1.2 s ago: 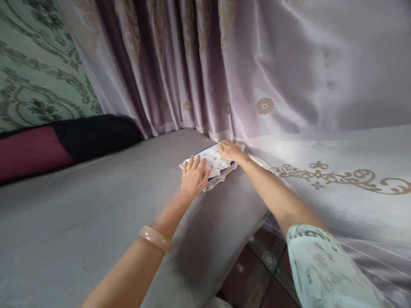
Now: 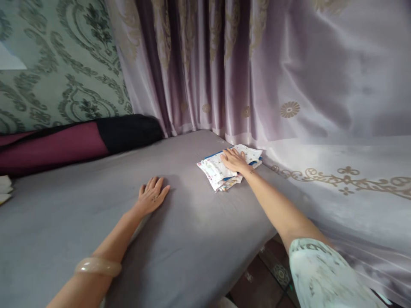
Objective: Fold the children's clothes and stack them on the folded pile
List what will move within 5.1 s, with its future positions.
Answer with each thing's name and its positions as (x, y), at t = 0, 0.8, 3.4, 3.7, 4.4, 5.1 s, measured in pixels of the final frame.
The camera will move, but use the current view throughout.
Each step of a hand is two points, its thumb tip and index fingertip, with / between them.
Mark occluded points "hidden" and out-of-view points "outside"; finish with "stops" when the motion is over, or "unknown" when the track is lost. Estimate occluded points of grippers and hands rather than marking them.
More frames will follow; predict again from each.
white long-sleeved child's shirt: hidden outside outside outside (85, 183) (111, 197)
left hand: (167, 186)/(162, 179) (76, 209)/(72, 203) outside unknown
right hand: (222, 154)/(223, 150) (199, 157)/(196, 143) (101, 227)/(107, 208) (101, 211)/(106, 192) (133, 153)/(136, 157) (146, 169)/(143, 166)

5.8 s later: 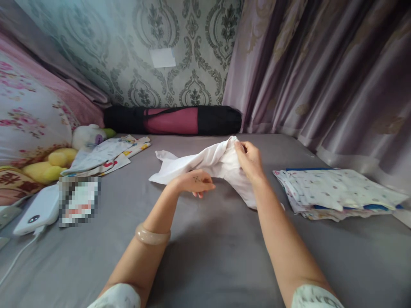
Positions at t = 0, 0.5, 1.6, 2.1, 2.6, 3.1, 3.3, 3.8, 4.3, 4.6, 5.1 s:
white long-sleeved child's shirt: (215, 163) (221, 155) (211, 174) (211, 173) (211, 174) (211, 174) (211, 174) (210, 176) (193, 161) (185, 168) (196, 133)
left hand: (216, 187)/(211, 190) (212, 169)/(205, 153) (187, 161)/(184, 159) (185, 155)/(182, 161) (192, 158)/(190, 156) (191, 155)/(189, 159) (191, 155)/(188, 162) (184, 158)/(180, 162) (147, 125)/(147, 127) (135, 120)/(137, 122) (135, 85)/(129, 87)
right hand: (236, 142)/(234, 146) (242, 133)/(238, 143) (232, 155)/(232, 159) (232, 156)/(232, 161) (232, 156)/(232, 162) (232, 157)/(231, 162) (231, 157)/(233, 164) (236, 163)/(240, 166) (241, 142)/(243, 140) (245, 139)/(251, 138) (247, 87)/(247, 90)

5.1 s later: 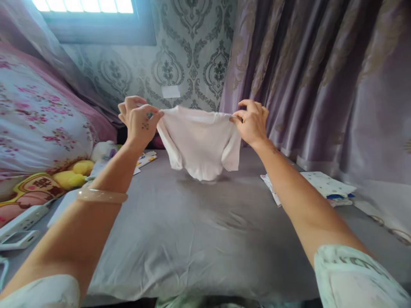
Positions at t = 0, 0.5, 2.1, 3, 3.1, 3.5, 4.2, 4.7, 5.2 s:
white long-sleeved child's shirt: (200, 143) (199, 139) (200, 195) (198, 195) (198, 193) (198, 192) (198, 192) (201, 189) (196, 185)
left hand: (165, 114)/(159, 115) (169, 112)/(166, 115) (176, 155)/(176, 157) (179, 160)/(179, 162) (180, 159)/(179, 160) (181, 161)/(180, 162) (186, 160)/(184, 161) (206, 163)/(207, 161) (219, 168)/(221, 165)
right hand: (231, 115)/(232, 117) (229, 116)/(230, 120) (220, 154)/(223, 157) (216, 163)/(218, 163) (216, 162)/(217, 162) (215, 161)/(216, 161) (208, 160)/(208, 160) (233, 166)/(236, 169) (236, 180)/(239, 176)

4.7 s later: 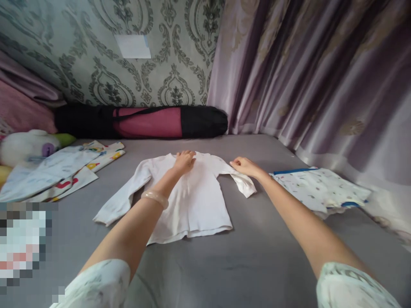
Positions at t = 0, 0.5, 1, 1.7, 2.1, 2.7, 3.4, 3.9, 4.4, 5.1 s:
white long-sleeved child's shirt: (189, 193) (182, 190) (181, 189) (182, 189) (182, 189) (179, 189) (184, 189) (181, 193) (181, 192) (184, 191)
left hand: (194, 159)/(195, 155) (211, 165)/(213, 160) (213, 166)/(212, 159) (213, 166)/(214, 159) (214, 167)/(214, 160) (213, 168)/(213, 159) (212, 167)/(210, 159) (145, 178)/(144, 171) (117, 197)/(112, 198) (97, 181)/(92, 184)
right hand: (229, 163)/(231, 165) (232, 182)/(236, 175) (247, 163)/(240, 161) (252, 168)/(248, 167) (249, 165)/(247, 163) (214, 163)/(217, 159) (241, 167)/(240, 161) (193, 161)/(197, 153) (190, 161)/(197, 153) (152, 164)/(157, 159)

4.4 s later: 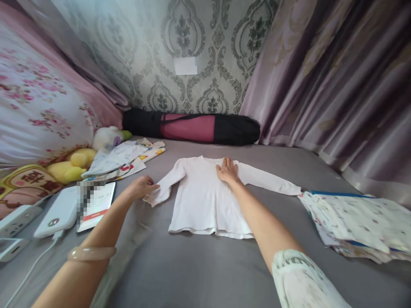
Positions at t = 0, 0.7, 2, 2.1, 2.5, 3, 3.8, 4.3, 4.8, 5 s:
left hand: (159, 186)/(154, 186) (149, 170)/(144, 172) (183, 165)/(186, 160) (190, 167)/(190, 161) (191, 168)/(187, 161) (179, 171)/(177, 163) (155, 171)/(153, 166) (168, 187)/(163, 190) (180, 233)/(176, 212) (178, 221)/(174, 211)
right hand: (219, 166)/(226, 159) (187, 163)/(190, 159) (196, 164)/(199, 158) (196, 165)/(199, 158) (196, 164)/(199, 157) (236, 171)/(237, 165) (264, 178)/(266, 172) (261, 196)/(258, 200) (251, 235)/(248, 218) (252, 229)/(248, 222)

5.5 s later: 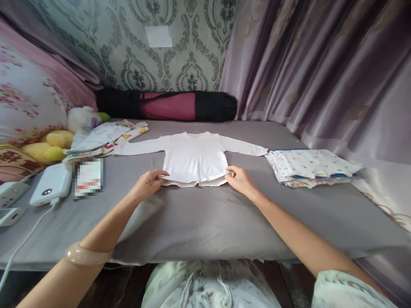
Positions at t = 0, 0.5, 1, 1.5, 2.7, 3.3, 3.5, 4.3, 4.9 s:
left hand: (168, 180)/(170, 177) (156, 181)/(163, 175) (178, 180)/(176, 182) (234, 185)/(232, 183) (234, 187)/(232, 189) (166, 153)/(166, 158) (166, 155)/(163, 159) (180, 155)/(183, 150) (187, 166)/(184, 157)
right hand: (228, 176)/(225, 170) (235, 181)/(228, 180) (233, 174)/(229, 177) (228, 150)/(223, 151) (210, 154)/(212, 146) (204, 155)/(206, 146) (187, 155)/(188, 149) (184, 163)/(188, 153) (205, 169)/(206, 158)

